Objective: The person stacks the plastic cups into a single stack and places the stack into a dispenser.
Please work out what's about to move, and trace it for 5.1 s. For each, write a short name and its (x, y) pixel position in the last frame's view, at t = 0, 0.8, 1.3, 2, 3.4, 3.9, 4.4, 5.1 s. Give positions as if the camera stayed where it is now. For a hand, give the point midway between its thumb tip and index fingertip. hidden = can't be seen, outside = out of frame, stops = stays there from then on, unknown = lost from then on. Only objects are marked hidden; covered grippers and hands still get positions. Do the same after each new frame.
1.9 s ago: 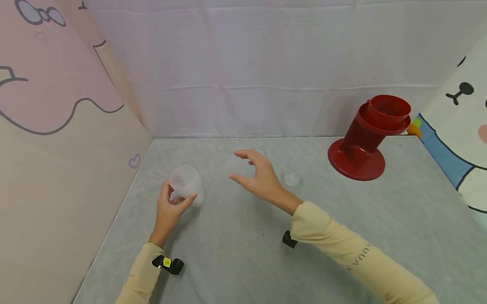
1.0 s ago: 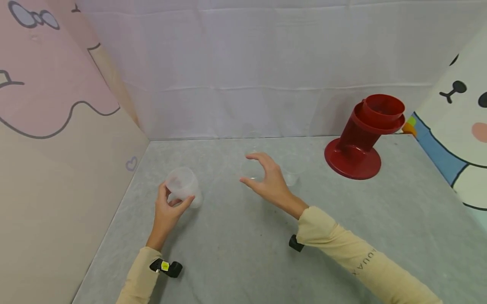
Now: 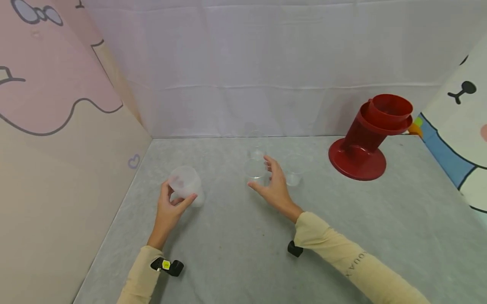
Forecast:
clear plastic cup: (256, 174) (255, 174) (255, 173) (252, 172) (240, 167) (231, 165) (221, 164) (210, 161)
right hand: (254, 169) (252, 171) (251, 169) (248, 167) (234, 162) (225, 161) (216, 160) (208, 157)

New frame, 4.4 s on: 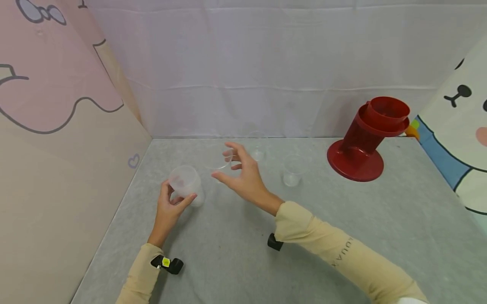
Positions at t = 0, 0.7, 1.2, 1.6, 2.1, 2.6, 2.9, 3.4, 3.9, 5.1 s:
clear plastic cup: (222, 163) (211, 160) (201, 158) (195, 156) (183, 156) (180, 163) (181, 167) (183, 175) (183, 177) hidden
right hand: (217, 159) (209, 156) (199, 155) (190, 153) (178, 153) (174, 159) (175, 163) (182, 171) (185, 174) (211, 180)

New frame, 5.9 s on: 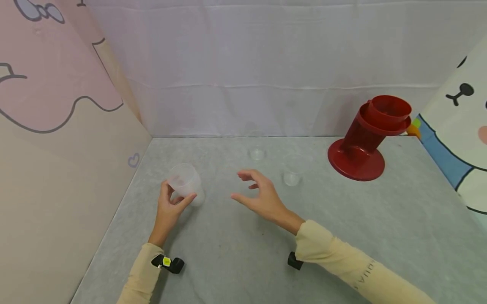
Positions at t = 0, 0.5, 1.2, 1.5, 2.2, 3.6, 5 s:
clear plastic cup: (293, 172) (293, 172) (293, 172) (293, 172) (293, 172) (288, 170) (260, 162)
right hand: (233, 186) (245, 189) (266, 192) (277, 191) (299, 181) (286, 163) (255, 154)

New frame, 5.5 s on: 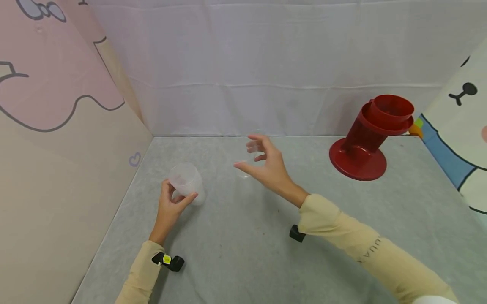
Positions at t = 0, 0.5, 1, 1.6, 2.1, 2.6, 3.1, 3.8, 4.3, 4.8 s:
clear plastic cup: (246, 160) (232, 158) (217, 156) (199, 156) (184, 157) (184, 162) (184, 169) (185, 175) hidden hidden
right hand: (240, 151) (225, 149) (211, 147) (193, 146) (176, 151) (175, 159) (177, 164) (186, 171) (200, 172) (220, 172)

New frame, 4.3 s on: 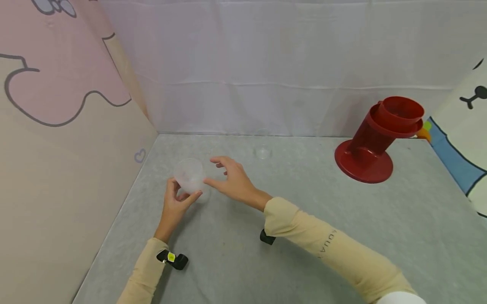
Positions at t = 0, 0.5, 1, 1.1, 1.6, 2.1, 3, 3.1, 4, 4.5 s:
right hand: (205, 170) (225, 171) (241, 166) (243, 165) (255, 159) (266, 151) (263, 140) (263, 141) (258, 140) (259, 138)

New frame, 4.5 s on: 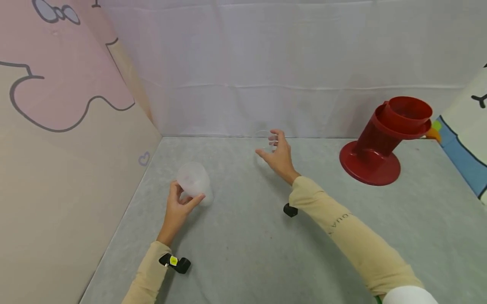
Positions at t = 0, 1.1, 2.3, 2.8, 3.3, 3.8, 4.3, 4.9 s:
clear plastic cup: (265, 149) (262, 151) (231, 156) (212, 156) (193, 159) (191, 169) hidden hidden
right hand: (262, 140) (258, 144) (225, 146) (206, 146) (188, 150) (186, 164) (197, 175) (208, 176)

